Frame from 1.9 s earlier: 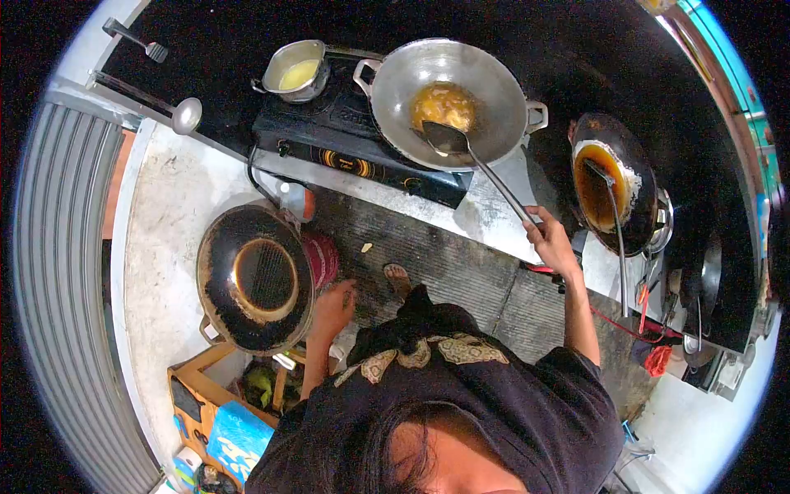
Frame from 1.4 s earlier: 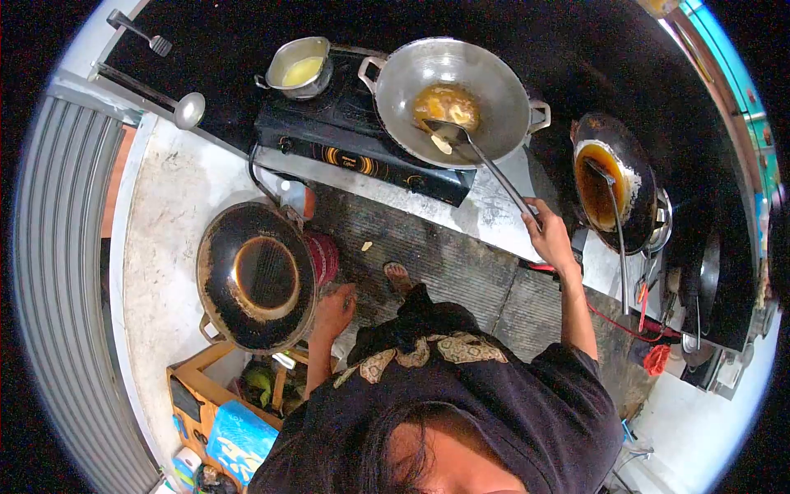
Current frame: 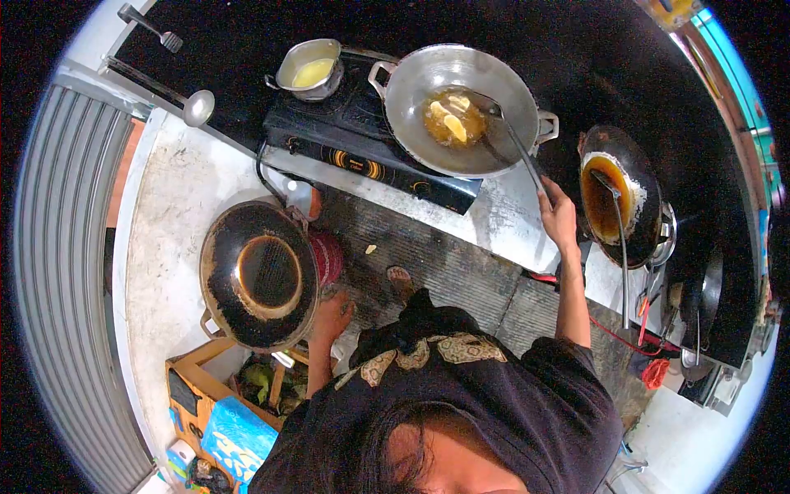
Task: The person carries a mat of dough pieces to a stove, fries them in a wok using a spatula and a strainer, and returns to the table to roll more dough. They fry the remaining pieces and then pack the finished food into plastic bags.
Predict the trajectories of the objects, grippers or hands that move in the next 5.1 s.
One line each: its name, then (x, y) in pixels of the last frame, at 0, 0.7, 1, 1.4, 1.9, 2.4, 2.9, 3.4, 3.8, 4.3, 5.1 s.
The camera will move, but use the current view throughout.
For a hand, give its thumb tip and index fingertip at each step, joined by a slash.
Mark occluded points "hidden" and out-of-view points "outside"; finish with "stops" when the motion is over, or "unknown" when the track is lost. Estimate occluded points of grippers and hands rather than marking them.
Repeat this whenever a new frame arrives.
long metal spatula: (512, 136) (474, 131) hidden hidden hidden hidden hidden hidden (478, 132) stops
small flat dough piece: (456, 127) (431, 114) stops
flat oval dough piece: hidden hidden hidden (266, 468) (266, 468) (268, 467) (267, 471) (271, 416) (460, 242) (489, 101) (458, 112)
wide flat dough piece: hidden hidden hidden (248, 461) (248, 461) (248, 461) (246, 458) (244, 451) (248, 458) (246, 452) (369, 300)
left hand: (350, 306)/(346, 293) (344, 322)/(338, 310) (336, 341)/(333, 338) (283, 410)/(289, 411) (268, 482)/(264, 483) (251, 471)/(245, 470) (249, 460)/(244, 460) (247, 454)/(245, 454) (242, 463)/(244, 462) (233, 453)/(236, 449) (363, 293)/(364, 282)
right hand: (543, 193)/(546, 177) (493, 180)/(490, 159) (476, 181)/(483, 164) (302, 268)/(299, 258) (259, 464)/(250, 461) (265, 469)/(259, 466) (264, 473)/(261, 474) (270, 427)/(266, 421) (462, 245)/(461, 234) (503, 103)/(505, 99) (378, 269)/(361, 272)

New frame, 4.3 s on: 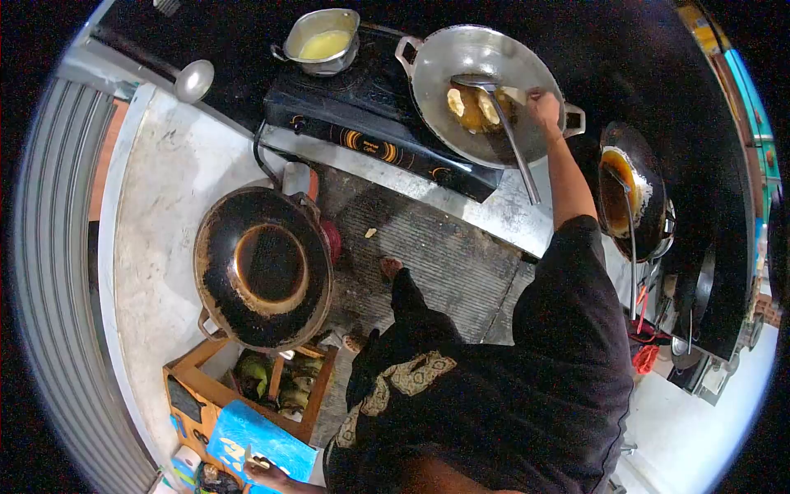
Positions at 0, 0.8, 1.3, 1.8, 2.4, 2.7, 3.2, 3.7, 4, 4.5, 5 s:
flat oval dough piece: (516, 95) (496, 105) stops
wide flat dough piece: (258, 461) (413, 311) (452, 279) (487, 182) (477, 109) stops
left hand: (246, 464)/(248, 458) (410, 305)/(409, 293) (433, 296)/(434, 277) (395, 282)/(391, 276) (366, 320)/(360, 314) (347, 339)/(353, 349) (308, 436)/(293, 434) (292, 489)/(290, 491) (295, 484)/(293, 485) (263, 475)/(261, 476) (244, 456)/(240, 457)
right hand: (530, 98)/(532, 95) (429, 280)/(403, 280) (471, 281)/(457, 272) (505, 168)/(500, 162) (483, 149)/(488, 148) (415, 299)/(407, 292) (281, 433)/(290, 440) (256, 461)/(249, 458) (263, 463)/(255, 464) stops

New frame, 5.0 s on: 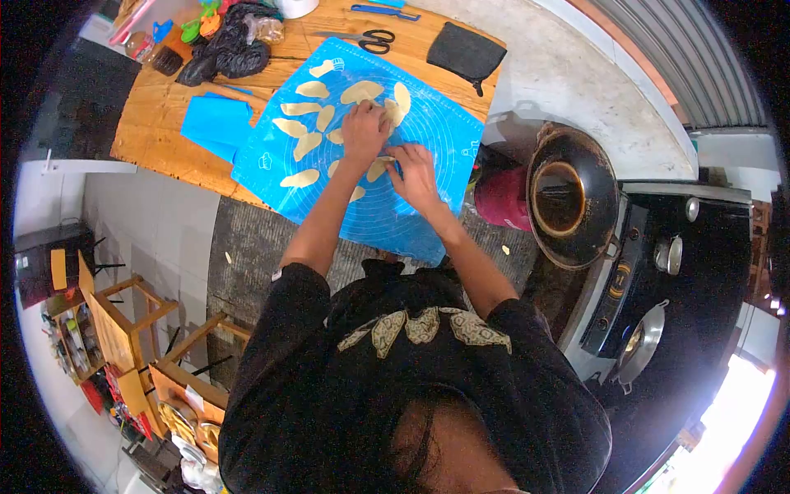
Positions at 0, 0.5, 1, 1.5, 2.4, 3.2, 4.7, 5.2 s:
long metal spatula: (622, 353) (622, 353) (622, 353) (622, 353) (622, 353) (638, 358) (636, 387) (640, 379)
flat oval dough piece: (378, 168) (376, 167) (447, 196) (598, 354) (626, 362) (636, 367) (643, 358) (641, 359)
long flat dough piece: (389, 119) (380, 112) (371, 106) (350, 114) (419, 182) (469, 204) (477, 203) (469, 201)
left hand: (386, 122)/(383, 113) (385, 124)/(385, 115) (381, 116)/(378, 114) (351, 108)/(338, 98) (427, 173)/(396, 161) (474, 199)/(448, 184) (480, 192)/(458, 182) (469, 191)/(446, 182)
right hand: (390, 166)/(390, 157) (390, 168)/(389, 161) (445, 201)/(446, 194) (601, 358)/(600, 354) (627, 370)/(626, 371) (620, 372)/(631, 372) (625, 414)/(630, 408) (627, 405)/(632, 400)

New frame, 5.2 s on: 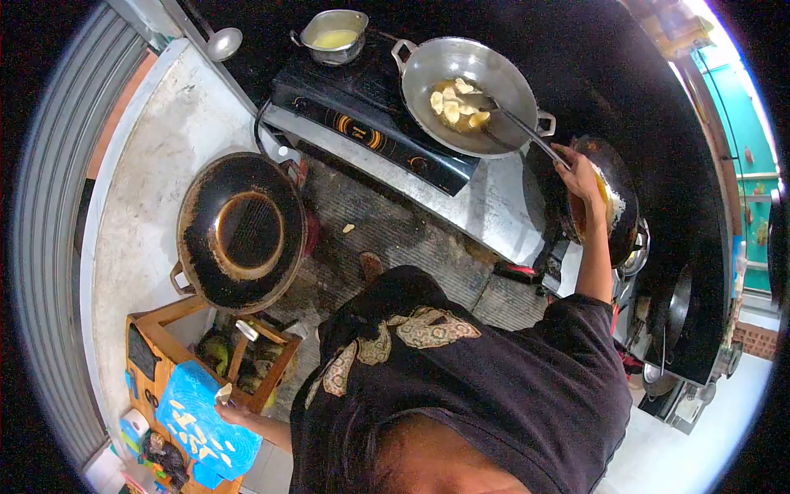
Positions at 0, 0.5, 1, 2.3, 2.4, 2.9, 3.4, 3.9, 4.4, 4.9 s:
long metal spatula: (518, 123) (512, 116) (492, 113) hidden hidden hidden hidden hidden hidden hidden
long flat dough piece: (223, 391) (222, 392) (225, 393) (236, 420) (237, 421) (229, 435) (223, 429) stops
left hand: (214, 399)/(215, 401) (213, 395)/(213, 398) (213, 399)/(215, 400) (234, 430)/(218, 430) (237, 432)/(222, 430) (226, 451)/(220, 450) (216, 450)/(212, 449) (252, 482)/(248, 487) unknown
right hand: (559, 163)/(555, 145) (541, 158)/(542, 142) (511, 146)/(509, 126) (235, 417)/(228, 408) (238, 428)/(235, 421) (226, 436)/(228, 431) (224, 420)/(225, 416) (208, 489)/(203, 484) unknown

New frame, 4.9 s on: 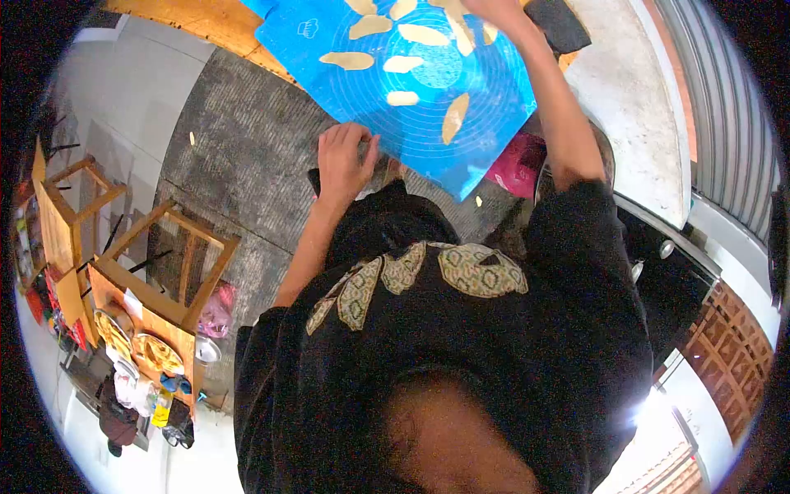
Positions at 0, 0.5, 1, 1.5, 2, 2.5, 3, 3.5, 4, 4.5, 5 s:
wooden rolling pin: hidden (489, 141) (502, 116) (509, 104) (502, 123) (500, 162) (493, 173) (488, 190) (496, 145) (512, 116) (541, 107)
left hand: (375, 138)/(366, 138) (453, 128)/(462, 101) (469, 91)/(482, 62) (480, 58)/(491, 28) (459, 104)/(467, 76) (436, 173)/(445, 141) (445, 162)/(449, 127) (435, 187)/(436, 154) (470, 126)/(474, 90) (484, 47)/(483, 20) (460, 9)/outside
right hand: outside (501, 152)/(498, 132) (519, 110)/(533, 88) (503, 110)/(510, 94) (497, 124)/(510, 99) (473, 189)/(488, 155) (474, 189)/(487, 159) (482, 191)/(481, 172) (499, 133)/(509, 111) (517, 109)/(529, 94) (532, 124)/(540, 114)

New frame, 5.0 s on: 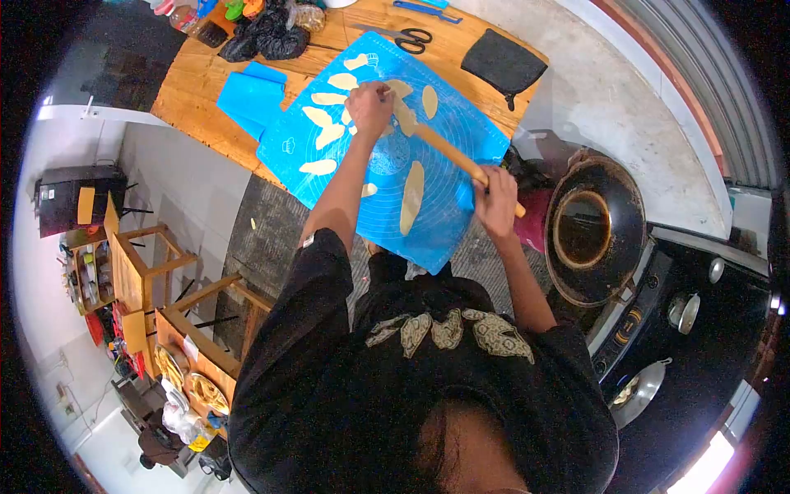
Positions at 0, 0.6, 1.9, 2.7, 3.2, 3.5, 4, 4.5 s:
wooden rolling pin: (464, 163) (471, 125) (408, 67) hidden hidden hidden hidden hidden
flat oblong dough piece: (404, 116) (433, 118) (411, 159) hidden hidden hidden hidden hidden
left hand: (392, 95)/(385, 88) (428, 105)/(423, 104) (256, 161)/(259, 162) (229, 190)/(223, 174) (167, 239)/(169, 222) (256, 275)/(261, 277) (199, 298)/(194, 281) (300, 404)/(307, 404)
right hand: (478, 181)/(483, 168) (447, 143)/(457, 136) (420, 79)/(423, 61) (220, 146)/(211, 158) (232, 228)/(241, 235) (179, 248)/(182, 262) (212, 284)/(221, 302) (179, 332)/(179, 336)

